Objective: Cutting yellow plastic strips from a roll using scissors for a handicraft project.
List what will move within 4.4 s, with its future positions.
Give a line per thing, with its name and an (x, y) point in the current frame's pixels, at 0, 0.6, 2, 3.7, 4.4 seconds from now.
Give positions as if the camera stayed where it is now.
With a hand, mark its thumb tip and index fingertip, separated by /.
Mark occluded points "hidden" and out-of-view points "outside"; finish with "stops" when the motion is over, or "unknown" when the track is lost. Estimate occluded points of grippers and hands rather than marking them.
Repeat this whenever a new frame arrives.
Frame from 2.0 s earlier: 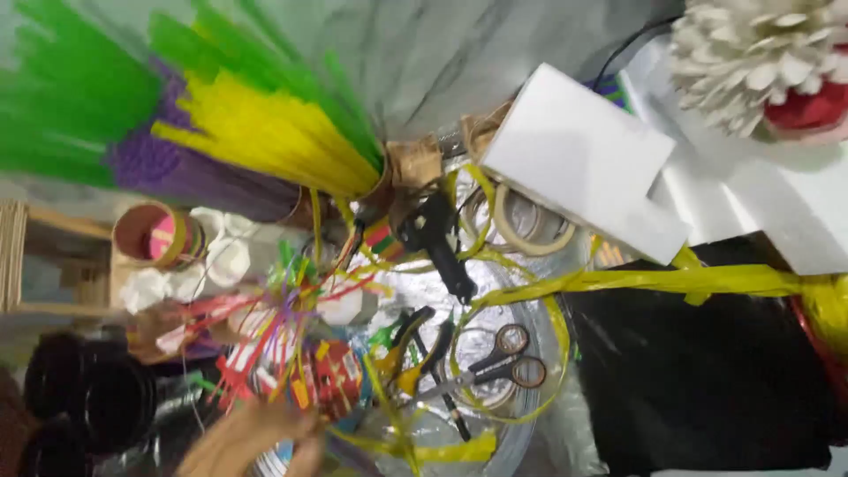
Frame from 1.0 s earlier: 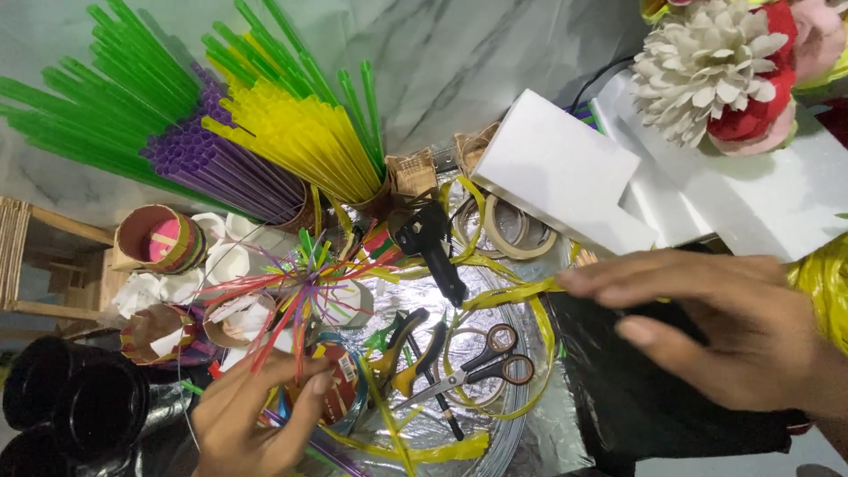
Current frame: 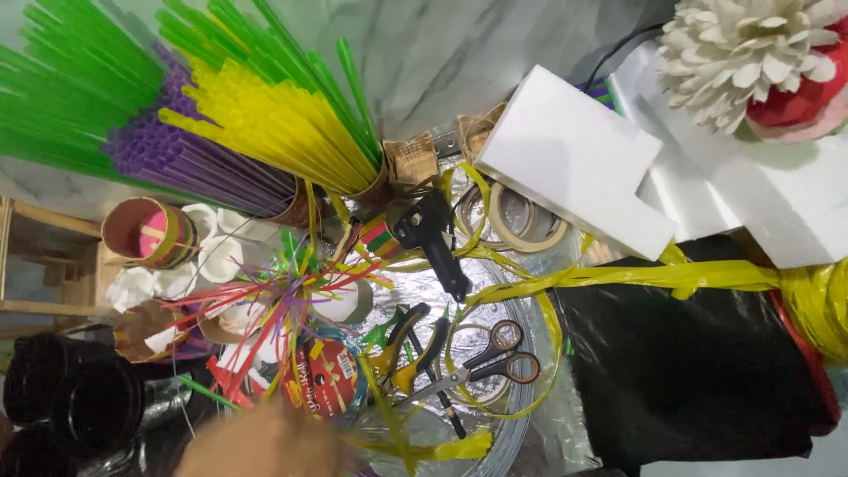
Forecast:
multicolored plastic straw flower on a stem: (284, 294) (273, 280) (327, 274) (285, 300) (100, 302)
yellow and black pliers: (398, 356) (398, 356) (404, 367) (417, 362) (417, 368)

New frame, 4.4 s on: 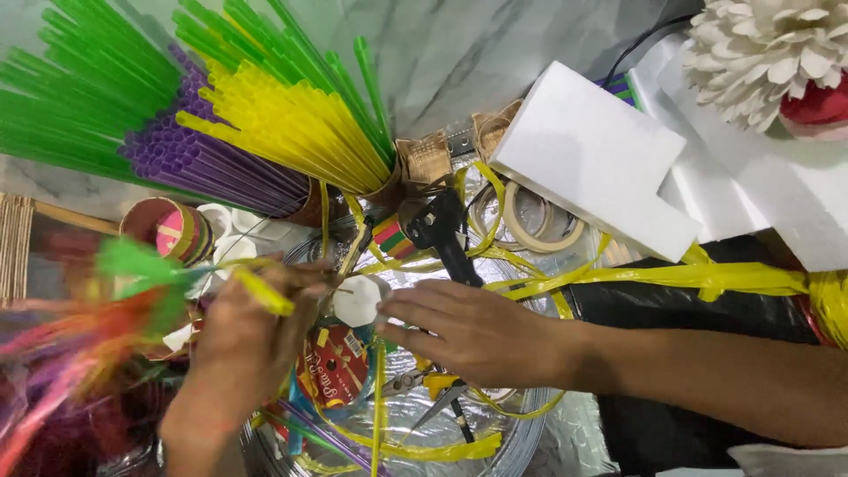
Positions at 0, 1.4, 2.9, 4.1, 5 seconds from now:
multicolored plastic straw flower on a stem: (119, 311) (373, 250) (381, 238) (356, 314) (369, 346)
black-handled scissors: (448, 397) (448, 397) (564, 370) (578, 307) (572, 333)
left hand: (316, 297)/(321, 293) (402, 295)/(409, 309) (369, 275)/(373, 283) (391, 307)/(384, 272) (388, 282)/(402, 276)
right hand: (420, 347)/(383, 324) (495, 297)/(492, 284) (621, 385)/(610, 382) (640, 346)/(566, 326) (619, 392)/(568, 347)

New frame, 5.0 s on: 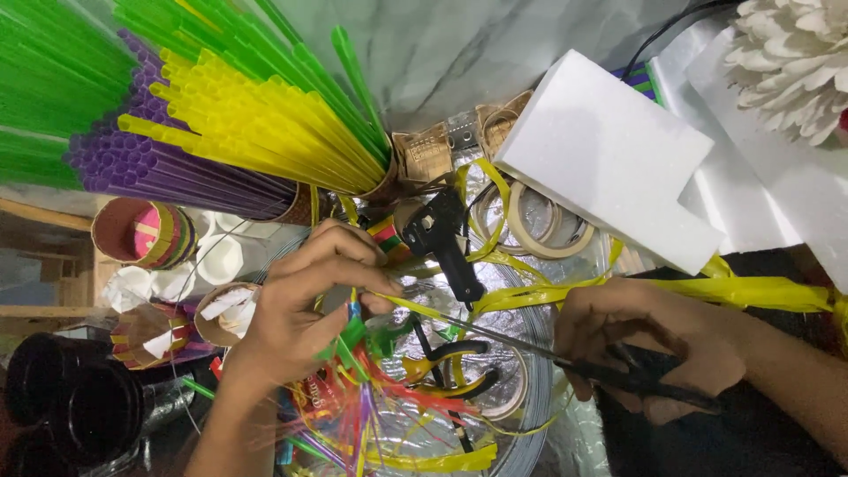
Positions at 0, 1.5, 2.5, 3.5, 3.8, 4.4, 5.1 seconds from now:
multicolored plastic straw flower on a stem: (358, 371) (386, 377) (389, 372) (388, 376) (389, 375) (395, 375) (400, 374)
black-handled scissors: (583, 368) (556, 356) (550, 348) stops
left hand: (380, 299)/(395, 292) (380, 308)/(421, 302) (388, 293)/(425, 295) (380, 301)/(423, 301) (382, 304)/(426, 302) (391, 305)/(428, 303) (397, 300)/(426, 302)
right hand: (632, 430)/(575, 371) (603, 415)/(541, 351) (592, 403)/(541, 346) (593, 407)/(537, 345) (595, 411)/(538, 346) (595, 401)/(543, 348) (596, 403)/(536, 347)

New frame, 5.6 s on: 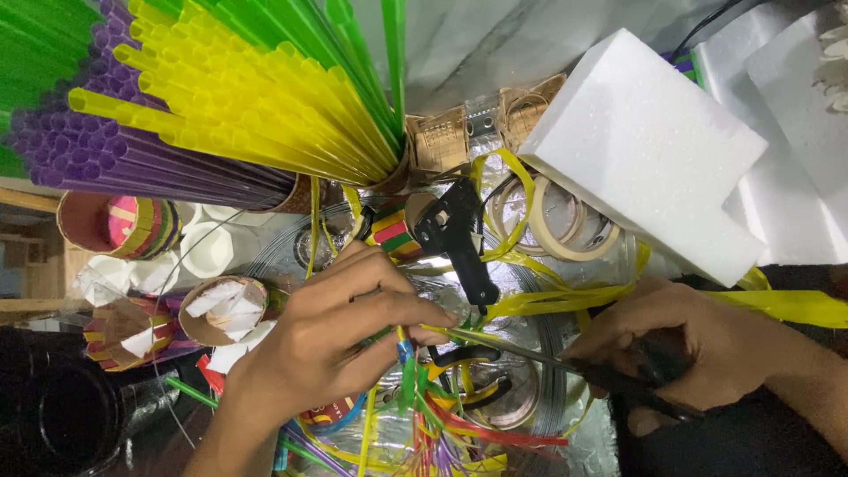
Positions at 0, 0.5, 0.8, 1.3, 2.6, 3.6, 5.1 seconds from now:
multicolored plastic straw flower on a stem: (415, 395) (415, 395) (414, 394) (416, 394) (419, 397) (431, 408) (412, 411)
left hand: (414, 313)/(443, 312) (415, 313)/(445, 316) (410, 311)/(443, 318) (412, 319)/(442, 319) (412, 323)/(431, 326) (406, 322)/(426, 330) (391, 326)/(430, 328)

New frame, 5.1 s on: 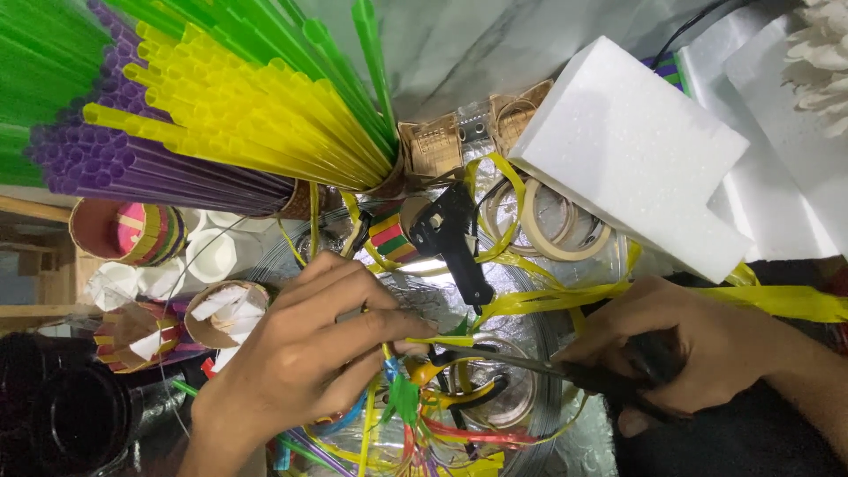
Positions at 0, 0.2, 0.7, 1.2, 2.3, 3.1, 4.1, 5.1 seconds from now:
multicolored plastic straw flower on a stem: (404, 403) (401, 402) (399, 405) (399, 408) (420, 406) (413, 418) (334, 425) (375, 382)
black-handled scissors: (580, 375) (580, 375) (579, 375) (579, 376) (581, 378) (581, 377) (586, 349) (599, 414)
left hand: (384, 322)/(422, 324) (384, 330)/(420, 326) (379, 331)/(418, 329) (383, 333)/(420, 332) (403, 335)/(428, 334) (367, 337)/(413, 332) (329, 342)/(351, 317) (400, 358)/(408, 342)
right hand: (618, 430)/(556, 359) (618, 427)/(556, 359) (617, 420)/(556, 364) (618, 426)/(557, 361) (612, 424)/(553, 361) (617, 424)/(556, 363) (605, 408)/(570, 325) outside/(562, 410)

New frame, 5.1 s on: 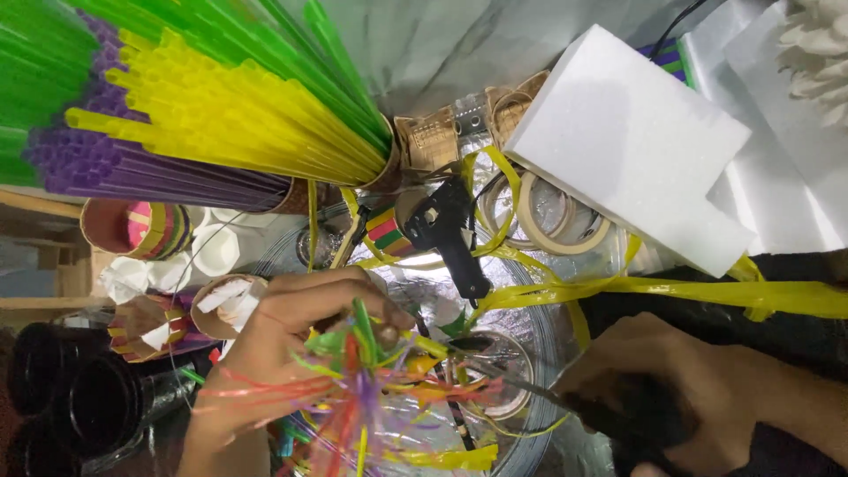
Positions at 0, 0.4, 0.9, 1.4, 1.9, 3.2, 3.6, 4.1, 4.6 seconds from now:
multicolored plastic straw flower on a stem: (362, 374) (354, 411) (359, 408) (396, 402) (395, 386) (426, 398) (429, 388) (439, 444) (486, 361)
black-handled scissors: (583, 408) (584, 418) (593, 404) (595, 399) (598, 393) (610, 406) (605, 404) (621, 446) (677, 458)
left hand: (385, 350)/(396, 335) (353, 357)/(398, 344) (361, 352)/(402, 351) (401, 345)/(426, 348) (410, 331)/(426, 329) (412, 377)/(409, 368) (415, 366)/(422, 369) (434, 419)/(448, 397) (484, 326)/(501, 311)
right hand: (635, 476)/(549, 403) (660, 466)/(563, 421) (654, 447)/(575, 414) (634, 441)/(565, 407) (629, 448)/(560, 386) (664, 473)/(583, 413) (668, 472)/(574, 407) outside/(603, 464) outside/(671, 459)

